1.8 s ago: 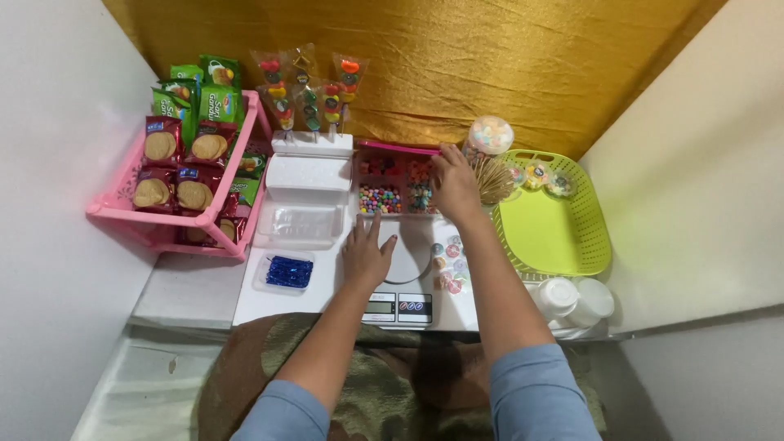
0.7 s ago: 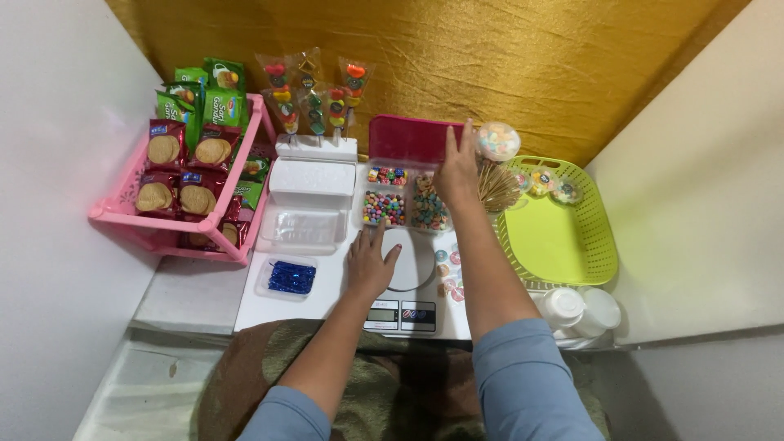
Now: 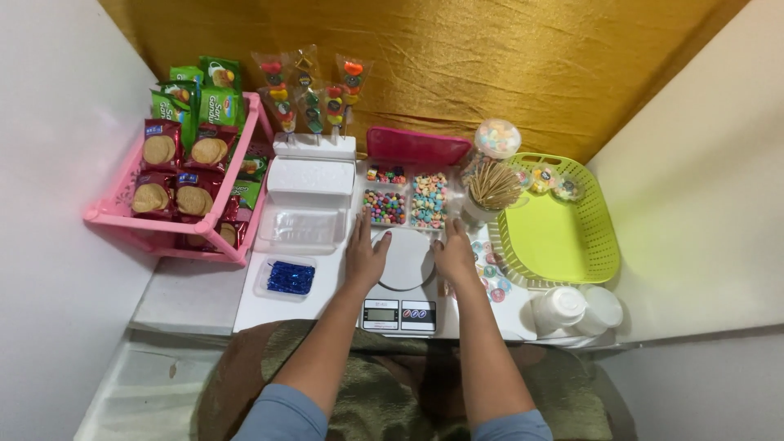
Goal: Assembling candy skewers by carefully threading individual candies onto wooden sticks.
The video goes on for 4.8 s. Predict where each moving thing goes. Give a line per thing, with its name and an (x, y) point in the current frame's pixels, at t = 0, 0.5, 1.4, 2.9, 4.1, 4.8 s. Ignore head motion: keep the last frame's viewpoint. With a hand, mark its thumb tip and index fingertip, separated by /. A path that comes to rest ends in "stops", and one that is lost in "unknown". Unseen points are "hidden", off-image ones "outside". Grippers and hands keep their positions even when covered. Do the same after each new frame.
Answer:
wooden skewer stick: hidden hidden hidden (527, 214) (409, 272) (411, 273)
left hand: (390, 231)/(368, 207) (392, 227)/(369, 204) (383, 267)/(365, 236) (385, 270)/(371, 240) (385, 198)/(385, 189) (370, 177)/(372, 166)
right hand: (437, 243)/(447, 220) (439, 240)/(449, 212) (480, 219)/(484, 203) (539, 220)/(540, 209) (430, 289)/(422, 285) (432, 291)/(425, 284)

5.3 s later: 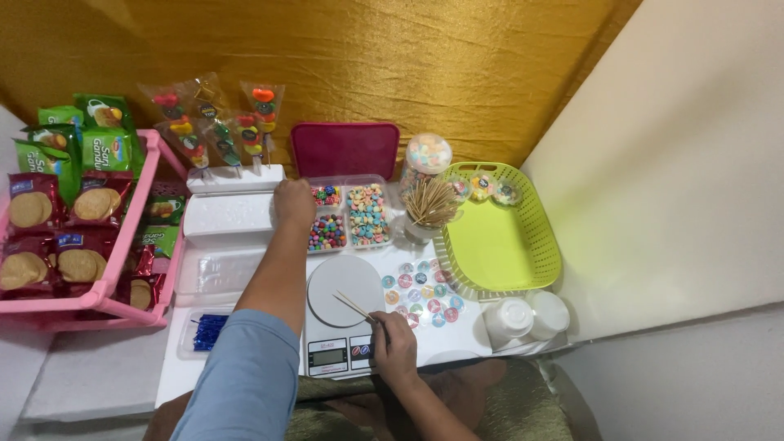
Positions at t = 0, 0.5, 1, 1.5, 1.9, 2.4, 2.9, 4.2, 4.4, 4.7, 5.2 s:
yellow candy: hidden hidden hidden (311, 259) (328, 281) (334, 271) (335, 271) (337, 273) stops
left hand: (300, 197)/(304, 194) (300, 195)/(309, 183) (323, 244)/(327, 251) (313, 256)/(321, 250) (327, 291)/(325, 270) (334, 277)/(334, 266) (331, 273)/(333, 266) (335, 274)/(335, 268) stops

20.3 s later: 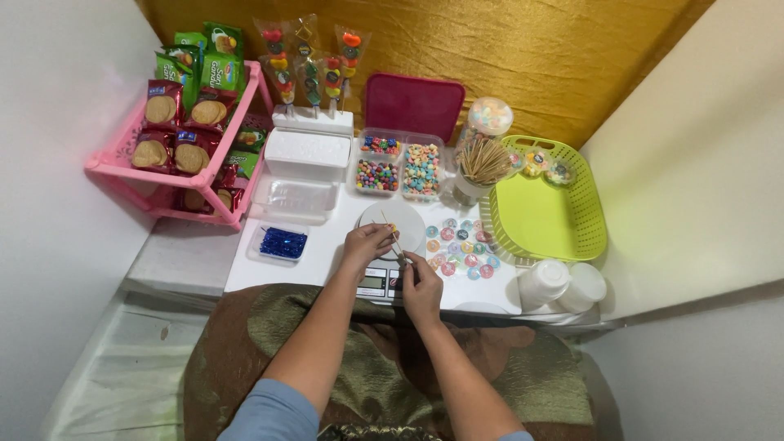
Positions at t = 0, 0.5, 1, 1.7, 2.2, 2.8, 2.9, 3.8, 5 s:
pinkish red candy: hidden hidden hidden hidden (382, 169) (387, 205) (386, 206) (383, 207) (389, 213)
left hand: (394, 227)/(394, 228) (366, 184)/(373, 176) (375, 164)/(381, 140) (384, 156)/(382, 150) (386, 171)/(392, 165) (385, 208)/(386, 204) (384, 208)/(386, 206) (382, 210)/(382, 201) (388, 212)/(388, 207)

